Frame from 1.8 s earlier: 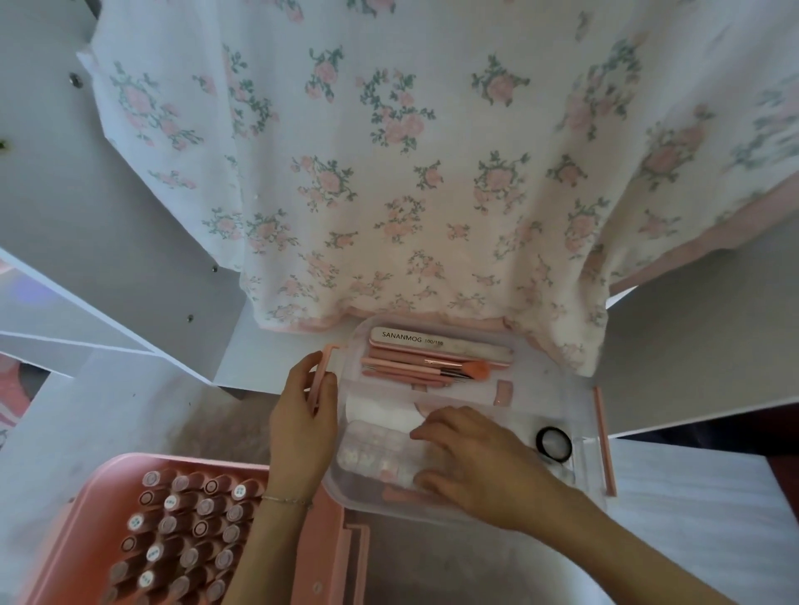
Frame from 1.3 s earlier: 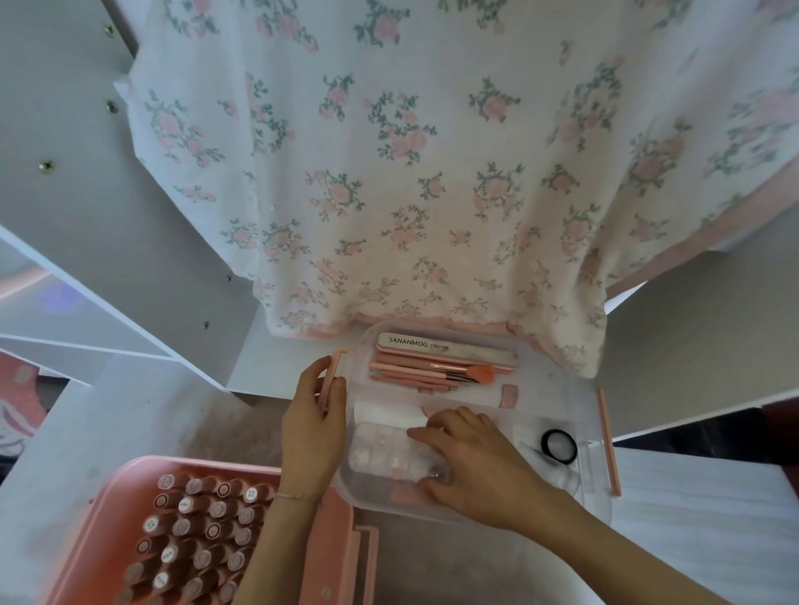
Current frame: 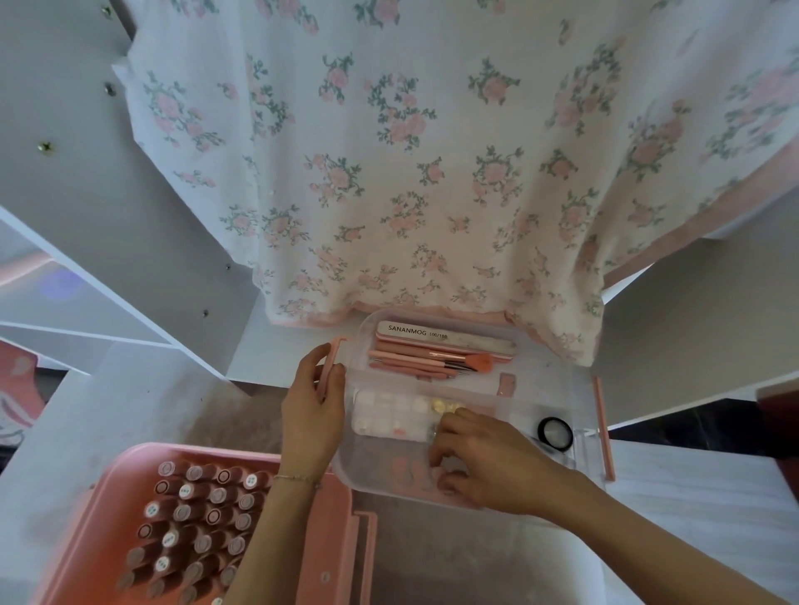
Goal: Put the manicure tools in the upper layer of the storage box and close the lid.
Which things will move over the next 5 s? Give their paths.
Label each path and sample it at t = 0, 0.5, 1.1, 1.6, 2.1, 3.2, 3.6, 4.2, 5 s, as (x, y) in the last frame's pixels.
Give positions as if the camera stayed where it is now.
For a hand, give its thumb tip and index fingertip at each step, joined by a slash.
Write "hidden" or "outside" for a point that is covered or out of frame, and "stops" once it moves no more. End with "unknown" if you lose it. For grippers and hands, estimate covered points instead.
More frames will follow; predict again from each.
pink foam toe separator: (431, 483) (409, 420) (408, 414) (403, 409) (395, 402) stops
small round black-rimmed jar: (554, 434) (554, 434) (554, 434) (554, 434) (554, 434) (554, 434) (554, 434) (554, 434) (552, 486)
small clear cylindrical nail stamper: (558, 458) (558, 458) (558, 458) (558, 458) (558, 458) (535, 477) (528, 483) stops
left hand: (337, 361)/(335, 340) (345, 369)/(332, 338) (345, 375)/(332, 348) (344, 375)/(330, 346) (344, 376)/(331, 348) (453, 391)/(456, 389) (452, 391)/(456, 389) (499, 412)/(494, 391) (577, 546)/(555, 494)
right hand: (430, 468)/(421, 451) (418, 424)/(418, 416) (443, 462)/(457, 439) (430, 447)/(443, 423) (419, 433)/(429, 423) (506, 427)/(500, 402) (513, 437)/(523, 448) (589, 435)/(595, 405) (605, 436)/(599, 413)

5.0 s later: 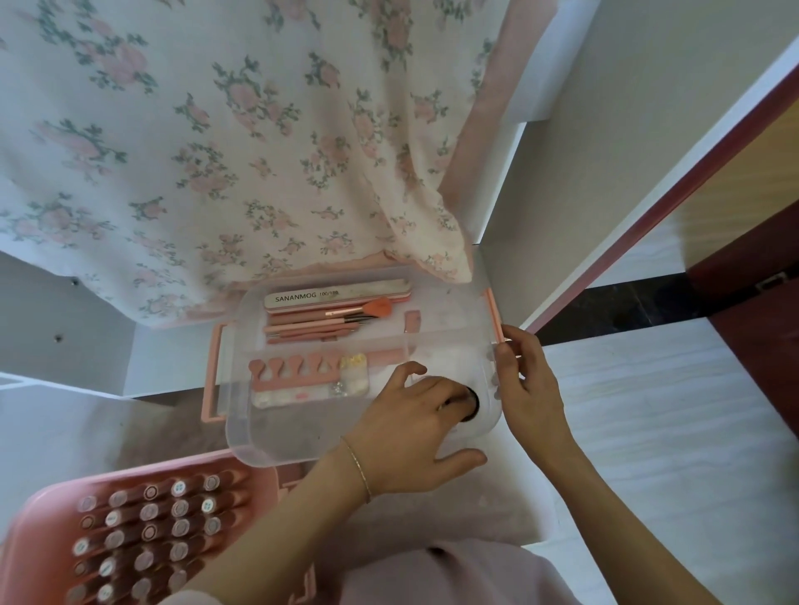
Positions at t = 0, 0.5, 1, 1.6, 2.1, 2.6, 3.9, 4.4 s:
clear plastic tray with pink latches: (362, 364) (362, 364) (365, 361) (358, 376) (287, 432) (164, 531) (144, 571) (153, 567)
small round black-rimmed jar: (463, 403) (460, 418) outside stops
left hand: (481, 450)/(466, 409) (472, 444)/(458, 417) (235, 382)/(196, 354) (192, 407)/(187, 388) (64, 492)/(57, 469) outside outside outside
right hand: (497, 343)/(493, 323) (484, 352)/(492, 327) (490, 353)/(486, 347) (482, 362)/(474, 354) (412, 435)/(408, 422) (288, 542)/(284, 516) (269, 573)/(271, 549) (269, 578)/(275, 551)

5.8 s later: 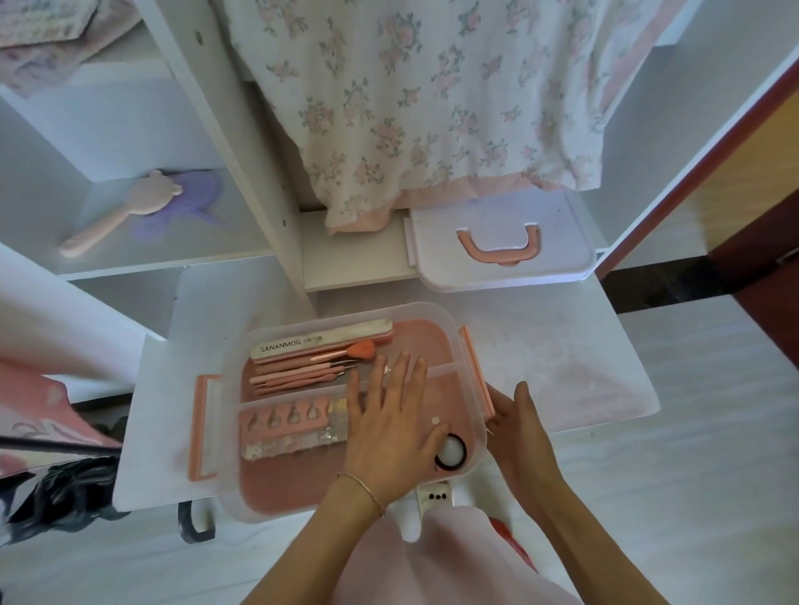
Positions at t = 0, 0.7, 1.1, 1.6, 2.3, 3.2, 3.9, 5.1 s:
clear plastic tray with pink latches: (347, 405) (363, 402) (369, 393) (365, 405) (288, 426) (238, 444) (251, 434) (345, 408)
left hand: (444, 415)/(417, 356) (478, 352)/(466, 363) (475, 355)/(468, 374) (354, 348)/(370, 338) (207, 469)/(220, 452) (194, 450)/(224, 422) (194, 458)/(217, 419) (394, 307)/(391, 314)
right hand: (513, 380)/(462, 378) (504, 414)/(477, 395) (494, 413)/(471, 396) (456, 383)/(448, 364) (210, 385)/(215, 397) (218, 392)/(228, 392) (212, 395)/(218, 385) (491, 286)/(488, 265)

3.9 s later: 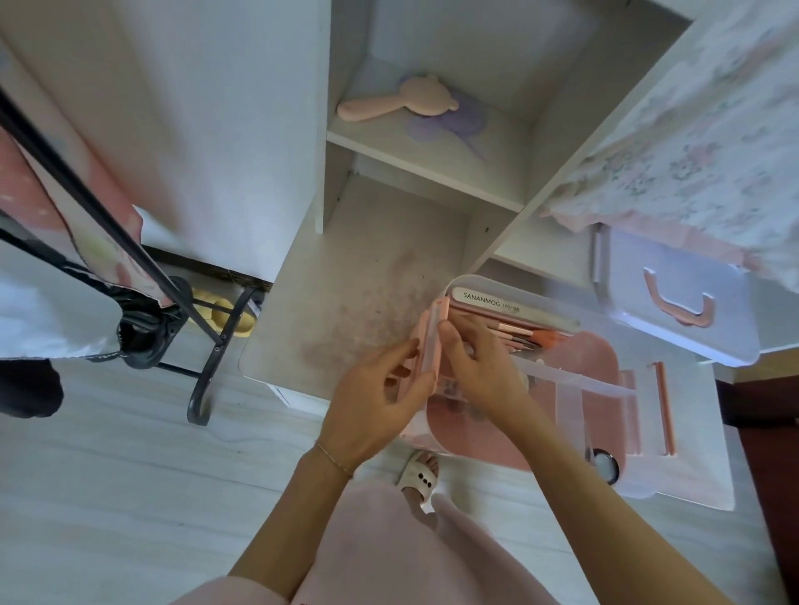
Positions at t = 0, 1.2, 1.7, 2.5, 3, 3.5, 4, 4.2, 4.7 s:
clear plastic tray with pink latches: (539, 380) (552, 388) (559, 383) (558, 393) (558, 393) hidden hidden hidden hidden
white box lid with pink handle: (677, 294) (677, 294) (676, 294) (714, 318) (646, 332) (567, 372) (574, 388) stops
left hand: (436, 372)/(434, 342) (601, 316)/(585, 319) (605, 317)/(582, 325) (600, 278)/(599, 279) (529, 282)/(541, 269) (442, 350)/(448, 324) (454, 359)/(441, 319) (456, 353)/(435, 314) (449, 346)/(436, 304)
right hand: (439, 318)/(426, 308) (694, 339)/(694, 318) (672, 309)/(669, 281) (753, 270)/(734, 265) (651, 290)/(637, 286) (580, 354)/(568, 343) (580, 376)/(552, 366) (543, 383)/(533, 340) (528, 385)/(536, 328)

